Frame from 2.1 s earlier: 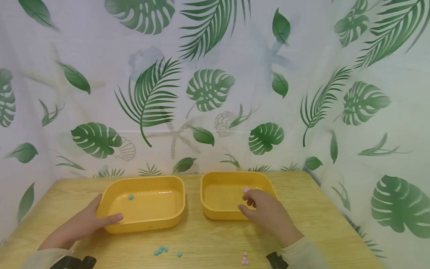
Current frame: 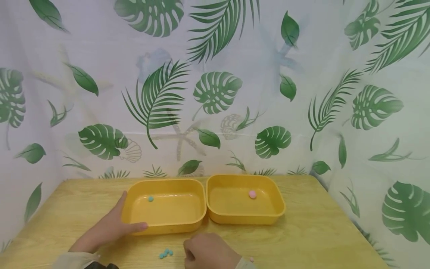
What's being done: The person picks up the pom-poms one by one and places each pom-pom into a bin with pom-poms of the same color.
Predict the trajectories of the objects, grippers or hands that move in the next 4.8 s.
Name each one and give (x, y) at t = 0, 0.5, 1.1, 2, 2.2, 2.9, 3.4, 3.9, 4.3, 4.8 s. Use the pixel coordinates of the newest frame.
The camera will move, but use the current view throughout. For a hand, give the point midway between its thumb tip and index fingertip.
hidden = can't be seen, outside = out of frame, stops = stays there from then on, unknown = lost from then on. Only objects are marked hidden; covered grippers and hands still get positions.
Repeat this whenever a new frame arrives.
right hand: (199, 250) (201, 228) (186, 186) (181, 193) (182, 188) (216, 198) (218, 202) (210, 214) (192, 228) (179, 244)

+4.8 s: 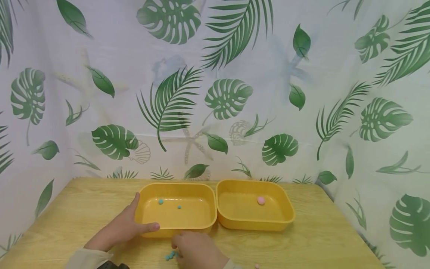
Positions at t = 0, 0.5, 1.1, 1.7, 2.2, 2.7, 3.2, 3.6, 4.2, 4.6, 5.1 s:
small blue pom-pom: (178, 255) (178, 255) hidden hidden (203, 211) (208, 205) (209, 204) (210, 204) (210, 202) (211, 201) (209, 196)
right hand: (185, 246) (187, 249) (189, 249) (191, 236) (210, 206) (214, 199) (216, 199) (215, 199) (216, 198) (217, 197) (213, 191)

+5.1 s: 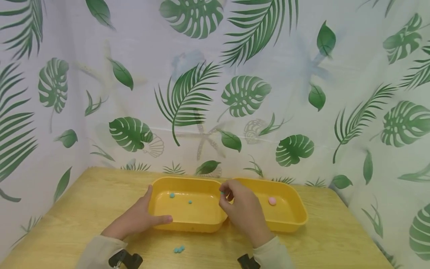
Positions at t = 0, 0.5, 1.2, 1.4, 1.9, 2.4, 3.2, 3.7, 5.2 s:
small blue pom-pom: (222, 193) hidden hidden hidden (200, 196) stops
right hand: (227, 188) (211, 178) (203, 191) (204, 192) (210, 180) (224, 195) (229, 200) (228, 202) (221, 213)

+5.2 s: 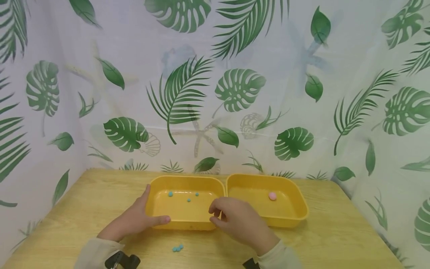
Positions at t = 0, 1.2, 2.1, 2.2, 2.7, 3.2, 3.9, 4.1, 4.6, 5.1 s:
small blue pom-pom: (181, 247) (181, 246) (190, 226) (191, 223) (196, 211) (204, 204) (216, 194) (215, 194) (217, 191) hidden
right hand: (217, 210) (189, 240) (192, 236) (191, 234) (204, 207) (202, 209) (221, 189) (220, 189) (222, 186) (214, 175)

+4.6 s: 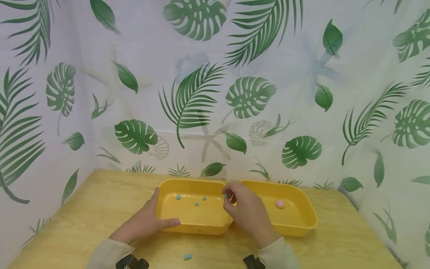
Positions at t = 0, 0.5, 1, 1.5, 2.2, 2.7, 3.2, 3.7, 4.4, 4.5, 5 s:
small blue pom-pom: (226, 197) hidden hidden hidden hidden (212, 203) stops
right hand: (231, 191) (223, 180) (212, 179) (210, 193) (214, 195) (215, 180) (227, 195) (225, 208) (198, 251) stops

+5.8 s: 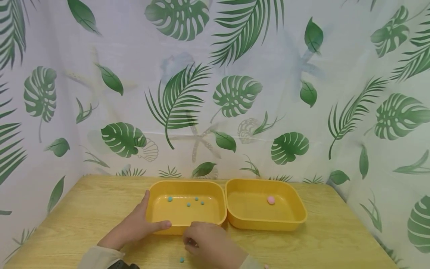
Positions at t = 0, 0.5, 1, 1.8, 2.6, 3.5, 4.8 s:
small blue pom-pom: hidden (218, 197) (222, 194) (224, 195) (224, 195) (215, 187) hidden
right hand: (195, 236) (224, 192) (227, 189) (229, 189) (230, 190) (221, 183) (199, 198)

